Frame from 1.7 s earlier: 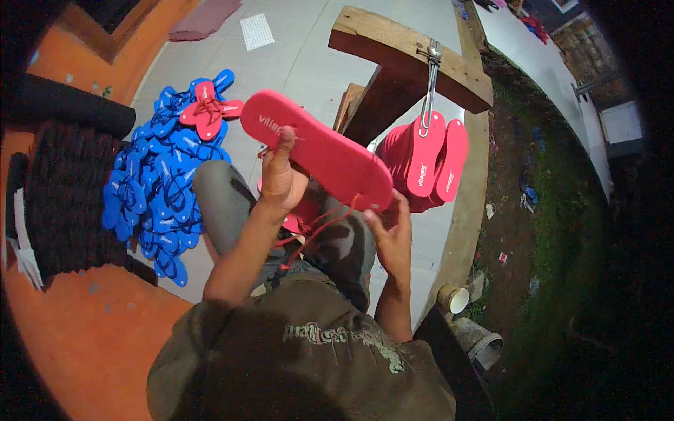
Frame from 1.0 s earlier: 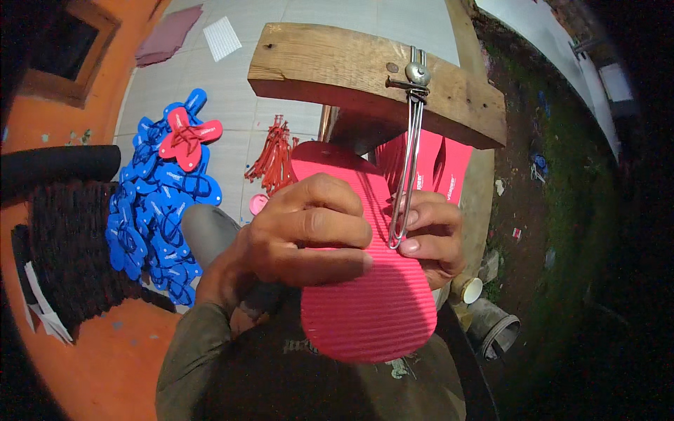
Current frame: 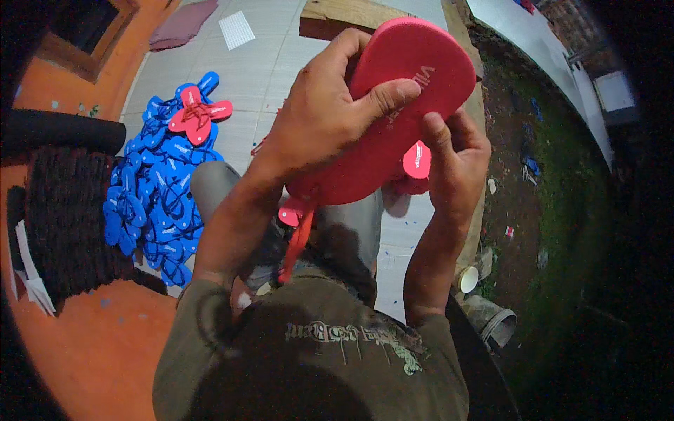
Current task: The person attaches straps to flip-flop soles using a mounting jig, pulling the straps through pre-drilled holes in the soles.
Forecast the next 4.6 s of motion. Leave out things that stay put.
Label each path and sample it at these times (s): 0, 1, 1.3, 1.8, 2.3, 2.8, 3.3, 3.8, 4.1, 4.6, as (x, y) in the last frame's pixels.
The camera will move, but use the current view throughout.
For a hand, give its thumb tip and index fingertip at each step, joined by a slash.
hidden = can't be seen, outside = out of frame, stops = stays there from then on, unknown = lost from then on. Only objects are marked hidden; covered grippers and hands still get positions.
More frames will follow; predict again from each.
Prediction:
pink flip-flop sole: (384, 111) (393, 144) (404, 145) (401, 101) (397, 53) (397, 53) (397, 53) (407, 36) (409, 33) (412, 32)
red flip-flop strap: (298, 242) hidden hidden (326, 214) (326, 148) (359, 154) (351, 113) (397, 78) (415, 49) (378, 67)
left hand: (409, 86)/(392, 53) (391, 167)/(396, 145) (388, 147)/(394, 116) (396, 120)/(371, 69) (364, 36)/(320, 1) (347, 156)/(349, 157) (249, 82)/(259, 87) outside outside outside
right hand: (428, 113)/(425, 96) (413, 157)/(423, 135) (408, 141)/(424, 123) (414, 122)/(425, 107) (418, 81)/(425, 84) (355, 187)/(350, 193) (456, 190)/(454, 180) (421, 74)/(419, 67) (447, 112)/(424, 103) (369, 110)/(362, 126)

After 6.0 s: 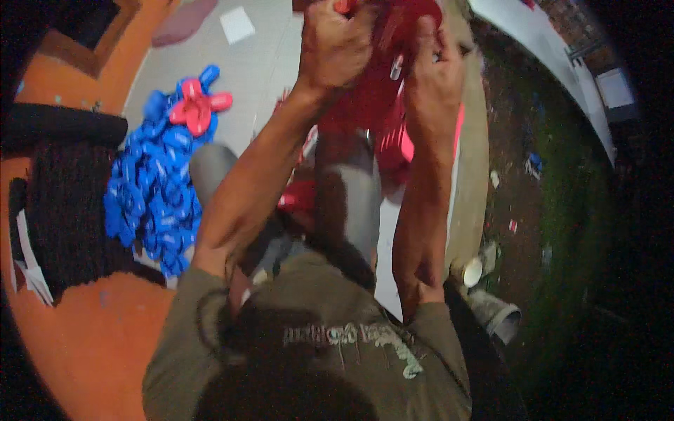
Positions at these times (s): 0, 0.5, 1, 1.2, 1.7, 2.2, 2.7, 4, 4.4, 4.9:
pink flip-flop sole: (381, 63) (395, 37) (412, 52) (412, 61) (415, 43) outside outside (425, 125) (386, 72) (349, 81)
red flip-flop strap: (343, 6) outside outside outside outside outside outside hidden (364, 37) (325, 52)
left hand: (398, 7)/(383, 9) (393, 5)/(383, 21) (377, 13)/(382, 13) (382, 25)/(395, 2) (397, 1)/outside outside outside (387, 9)/outside (348, 46)/(344, 30) (288, 87)/(295, 84)
right hand: (415, 41)/(409, 42) (411, 17)/(407, 20) (401, 27)/(408, 21) (418, 20)/(422, 11) (415, 4)/outside outside outside (420, 46)/(421, 32) (380, 67)/(393, 53) (413, 54)/(389, 44)

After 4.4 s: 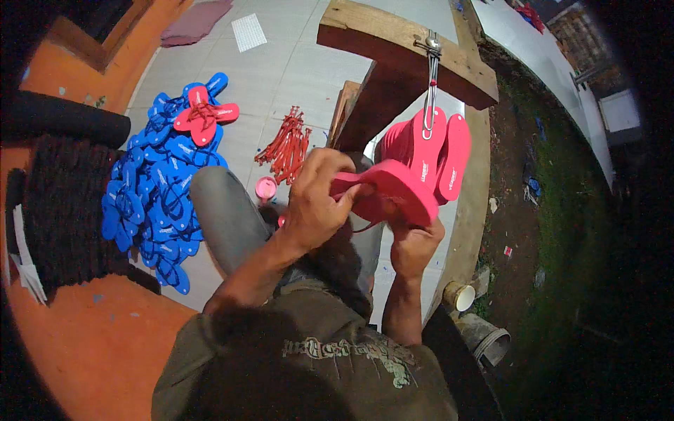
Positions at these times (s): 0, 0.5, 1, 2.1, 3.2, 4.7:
pink flip-flop sole: (388, 192) (349, 187) (244, 185) (311, 225) (192, 116) (209, 102)
red flip-flop strap: (363, 226) (333, 203) (252, 188) (317, 231) (184, 124) (202, 122)
pink flip-flop with red strap: (304, 220) (304, 220) (304, 220) (341, 259) (188, 133) (212, 119)
pair of pink flip-flops: (203, 115) (203, 115) (203, 115) (203, 115) (203, 115) (187, 117)
pink flip-flop sole: (425, 153) (425, 153) (425, 153) (425, 153) (435, 139) (417, 223)
left hand: (352, 178)/(350, 162) (288, 203)/(296, 184) (192, 211)/(194, 193) (297, 174)/(297, 171) (159, 135)/(158, 136) (188, 131)/(189, 139)
right hand: (380, 208)/(397, 188) (418, 189)/(397, 165) (339, 171)/(349, 154) (358, 258)/(364, 246) (420, 159)/(445, 157) (409, 252)/(428, 243)

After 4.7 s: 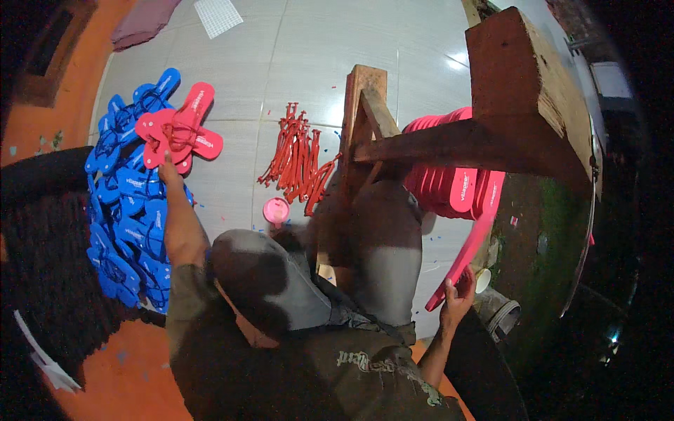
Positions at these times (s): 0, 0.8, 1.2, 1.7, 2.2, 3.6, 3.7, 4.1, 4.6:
pink flip-flop sole: (184, 121) (236, 332) (221, 307) (204, 287) (240, 353) stops
red flip-flop strap: (179, 132) (204, 247) (224, 299) (208, 280) hidden hidden hidden hidden hidden
pink flip-flop with red strap: (192, 137) (246, 335) (227, 313) (213, 296) (254, 375) stops
pair of pink flip-flops: (160, 139) (225, 339) (211, 325) (196, 312) (237, 369) stops
pink flip-flop sole: (463, 258) (458, 250) (459, 247) (444, 244) (444, 273) (545, 217) (543, 178) stops
pink flip-flop sole: (489, 192) (489, 192) (489, 192) (489, 192) (489, 192) (489, 192) (489, 192) (500, 159) (453, 277)
left hand: (165, 148)/(168, 154) (210, 321)/(215, 312) (209, 311)/(214, 303) (206, 306)/(212, 299) (195, 310)/(198, 297) (580, 187)/(633, 170) (545, 183)/(581, 151) (397, 248)/(380, 230) (456, 309)/(458, 283)
right hand: (450, 280)/(467, 267) (449, 266)/(466, 248) (449, 267)/(464, 250) (438, 261)/(451, 244) (423, 297)/(453, 270) (567, 159)/(626, 177) (554, 184)/(583, 193) (493, 179)/(516, 180) (471, 308)/(488, 272)

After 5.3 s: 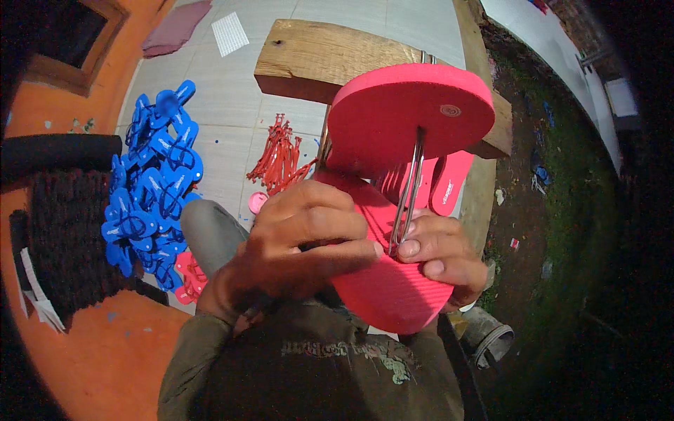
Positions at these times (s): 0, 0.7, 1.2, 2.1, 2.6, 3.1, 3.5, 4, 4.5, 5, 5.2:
pink flip-flop sole: (379, 258) (396, 210) (382, 259) (422, 54) (397, 63) stops
red flip-flop strap: hidden hidden hidden hidden hidden (281, 145) (286, 166) (315, 211) (357, 239) (362, 269) (435, 321)
left hand: (355, 264)/(370, 252) (389, 217)/(366, 168) (353, 268)/(369, 260) (435, 65)/(376, 19) (234, 88)/(239, 99) (289, 141)/(286, 140) (270, 181)/(273, 169) (307, 209)/(288, 189) (346, 231)/(325, 207) (332, 294)/(321, 276) (261, 260)/(264, 257)
right hand: (403, 300)/(424, 268) (407, 231)/(440, 197) (406, 285)/(424, 277) (452, 59)/(509, 47) (338, 190)/(342, 188) (332, 202)/(338, 198) (281, 177)/(285, 159) (313, 219)/(310, 232) (360, 255)/(354, 270) (370, 281)/(373, 290) (437, 267)/(433, 264)

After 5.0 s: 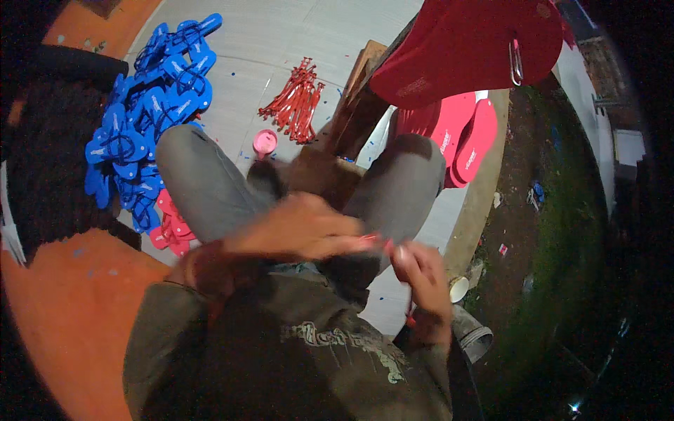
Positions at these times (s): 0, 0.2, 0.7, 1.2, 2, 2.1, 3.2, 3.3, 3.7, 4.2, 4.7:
pink flip-flop sole: (472, 55) (472, 55) (472, 55) (472, 55) (472, 55) (472, 55) (472, 55) (472, 55) (465, 45) (477, 60) (395, 163)
red flip-flop strap: (385, 245) (448, 311) (358, 175) (343, 164) (353, 169) (352, 173) (483, 90) (487, 86) (494, 94) (510, 101) (405, 227)
left hand: (357, 265)/(342, 245) (281, 214)/(280, 213) (341, 183)/(339, 180) (333, 185)/(329, 193) (341, 194)/(328, 201) (341, 198)/(327, 202) (341, 169)/(333, 141) (341, 165)/(333, 139) (346, 171)/(344, 150) (524, 5)/(497, 13) (376, 164)/(372, 133)
right hand: (396, 258)/(394, 269) (463, 254)/(457, 251) (368, 125)/(360, 121) (357, 175)/(352, 173) (368, 163)/(364, 153) (375, 160)/(369, 150) (494, 86)/(483, 85) (505, 86)/(498, 81) (520, 36)/(522, 34) (541, 40)/(524, 33) (417, 185)/(426, 151)

